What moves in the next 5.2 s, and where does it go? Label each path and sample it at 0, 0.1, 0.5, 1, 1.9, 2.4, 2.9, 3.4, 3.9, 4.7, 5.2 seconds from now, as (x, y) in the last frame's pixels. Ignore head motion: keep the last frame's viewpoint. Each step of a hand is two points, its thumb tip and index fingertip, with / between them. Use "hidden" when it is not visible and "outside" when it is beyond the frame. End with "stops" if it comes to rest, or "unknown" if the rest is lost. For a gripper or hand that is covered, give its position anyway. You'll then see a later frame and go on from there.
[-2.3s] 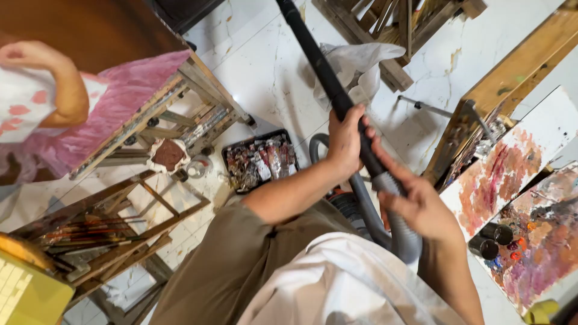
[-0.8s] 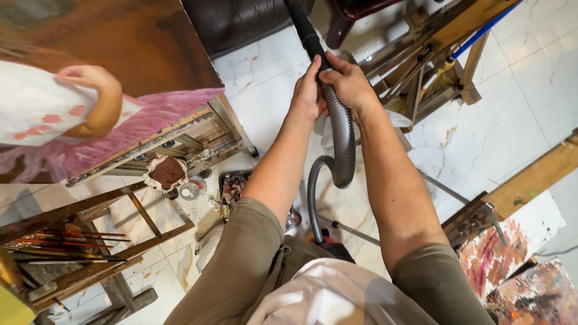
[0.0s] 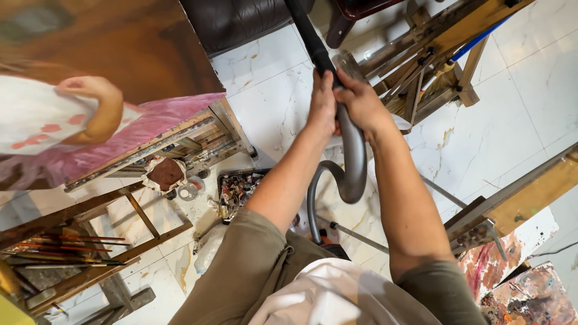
black vacuum wand with grey hose: (319, 54) (322, 54) (315, 40) (301, 48) (286, 70) (320, 163) (291, 110) (290, 97) (287, 66) (295, 63) (316, 108)
left hand: (327, 71)/(321, 63) (331, 69)/(324, 58) (326, 66)/(332, 62) (309, 74)/(312, 67) (294, 95)/(300, 95) (332, 184)/(335, 178) (299, 127)/(309, 128) (300, 115)/(307, 121) (297, 84)/(308, 94) (307, 80)/(315, 91) (327, 128)/(329, 134)
right hand: (335, 89)/(335, 67) (341, 94)/(342, 74) (335, 84)/(336, 63) (320, 92)/(319, 71) (304, 117)/(305, 95) (345, 217)/(342, 185) (307, 154)/(310, 124) (310, 144)/(308, 118) (307, 117)/(309, 96) (308, 105)/(311, 85) (333, 153)/(332, 130)

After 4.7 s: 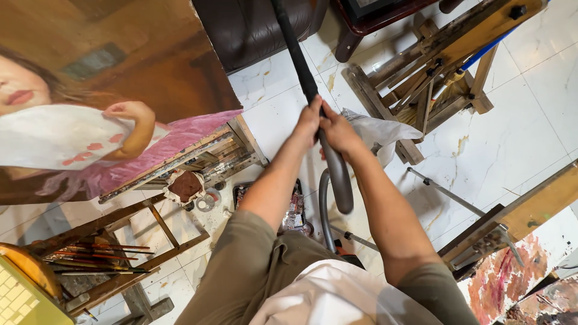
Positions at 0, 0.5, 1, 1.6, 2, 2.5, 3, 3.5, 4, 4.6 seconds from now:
black vacuum wand with grey hose: (306, 81) (327, 122) (321, 84) (364, 172) (368, 229) (352, 268) (343, 256) (334, 260) (315, 230) (330, 223)
left hand: (318, 96)/(326, 106) (339, 140)/(340, 145) (332, 97)/(339, 111) (379, 185)/(374, 190) (382, 242)/(379, 243) (363, 282)/(363, 274) (356, 274)/(358, 267) (352, 261)/(350, 267) (329, 224)/(327, 232) (349, 240)/(349, 250)
right hand: (320, 120)/(322, 101) (345, 164)/(343, 142) (337, 123)/(337, 105) (386, 224)/(383, 201) (389, 293)/(385, 265) outside/(370, 307) outside/(367, 295) outside/(363, 313) (336, 309)/(342, 277) (360, 311)/(361, 278)

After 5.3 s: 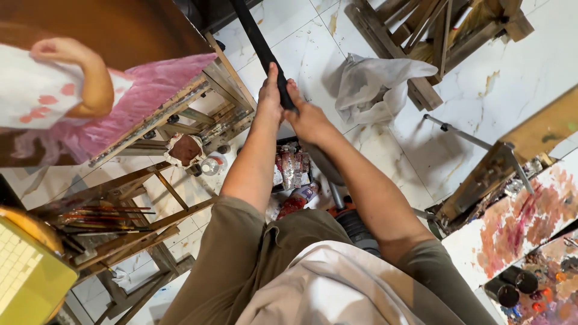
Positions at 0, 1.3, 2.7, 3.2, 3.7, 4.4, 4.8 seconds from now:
black vacuum wand with grey hose: (267, 60) (294, 115) (248, 55) (321, 118) (266, 71) (262, 73) (265, 76)
left hand: (271, 63)/(281, 76) (306, 136)/(319, 144) (257, 71)/(271, 79) (358, 152)/(365, 153) (281, 82)/(288, 88) (276, 88)/(281, 97) (281, 87)/(287, 95)
right hand: (285, 113)/(290, 82) (323, 177)/(321, 148) (271, 98)/(270, 67) (374, 179)/(368, 150) (293, 115)/(290, 86) (284, 128)/(286, 93) (292, 139)/(289, 108)

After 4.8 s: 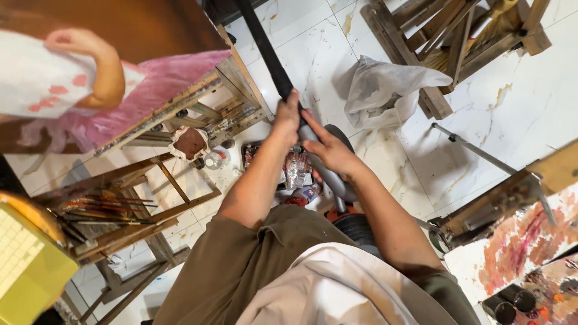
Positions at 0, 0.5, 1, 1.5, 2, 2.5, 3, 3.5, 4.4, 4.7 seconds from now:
black vacuum wand with grey hose: (281, 79) (326, 179) (341, 231) (341, 234) (341, 211) (340, 206) (341, 197) (330, 184) (327, 154) (306, 126)
left hand: (295, 90)/(300, 99) (344, 187)/(345, 189) (363, 232)/(359, 231) (370, 240)/(367, 237) (367, 220)/(363, 214) (352, 200)/(358, 193) (355, 185)/(352, 194) (346, 172)/(343, 177) (341, 149)/(340, 155) (316, 115)/(314, 123)
right hand: (305, 147)/(303, 115) (360, 267)/(356, 225) outside/(375, 293) outside/(380, 296) (379, 312)/(373, 259) (373, 307)/(376, 252) (394, 324)/(400, 272) (371, 296)/(378, 251) (367, 261)/(370, 218) (336, 215)/(339, 178)

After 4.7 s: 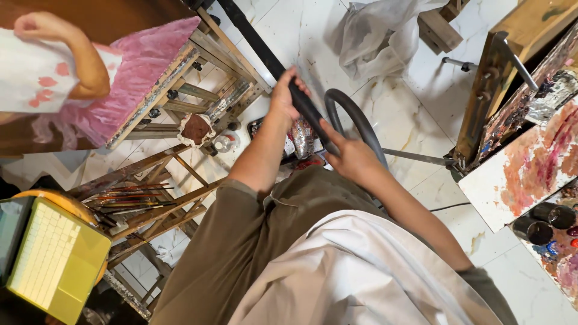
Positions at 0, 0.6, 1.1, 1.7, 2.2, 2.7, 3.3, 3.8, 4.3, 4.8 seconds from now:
black vacuum wand with grey hose: (283, 76) (320, 118) (300, 98) (231, 11) (297, 71) (324, 123) (315, 125) (325, 118) (316, 129) (321, 130)
left hand: (294, 65)/(295, 75) (352, 133)/(334, 126) (322, 110)/(306, 101) (257, 48)/(248, 44) (309, 71)/(287, 73) (346, 128)/(327, 115) (336, 126)/(322, 117) (348, 125)/(326, 119) (336, 131)/(318, 124) (341, 134)/(326, 123)
right hand: (328, 157)/(324, 120) (366, 196)/(362, 154) (333, 166)/(329, 127) (263, 65)/(256, 26) (339, 142)/(339, 104) (372, 211)/(374, 175) (366, 226)/(365, 182) (373, 213)/(377, 174) (368, 231)/(368, 187) (372, 240)/(376, 193)

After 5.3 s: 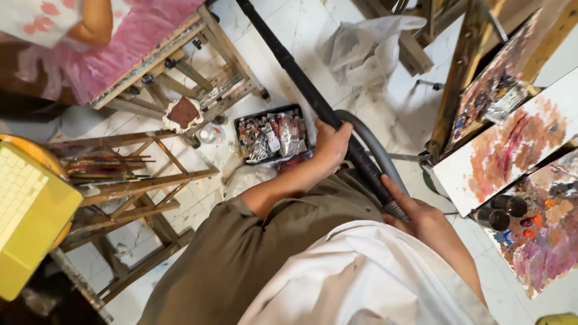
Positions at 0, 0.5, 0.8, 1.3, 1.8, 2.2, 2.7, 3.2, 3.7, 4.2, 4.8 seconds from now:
black vacuum wand with grey hose: (329, 117) (306, 70) (290, 61) (263, 14) outside (303, 43) (331, 83) (326, 79) (319, 79) (321, 86) (288, 37)
left hand: (348, 121)/(331, 118) (324, 76)/(310, 70) (305, 69)/(292, 62) (279, 36)/(276, 36) (267, 50)/(274, 57) (313, 48)/(292, 54) (359, 100)/(326, 86) (338, 79)/(320, 78) (326, 66)/(326, 72) (325, 70)/(324, 73) (302, 37)/(296, 41)
right hand: (393, 217)/(386, 174) (350, 170)/(354, 128) (325, 144)/(327, 108) (282, 64)/(284, 30) (277, 29)/outside (332, 106)/(335, 72) (373, 166)/(375, 127) (373, 173)/(379, 133) (403, 194)/(397, 159) (382, 182)/(382, 144) (310, 95)/(312, 62)

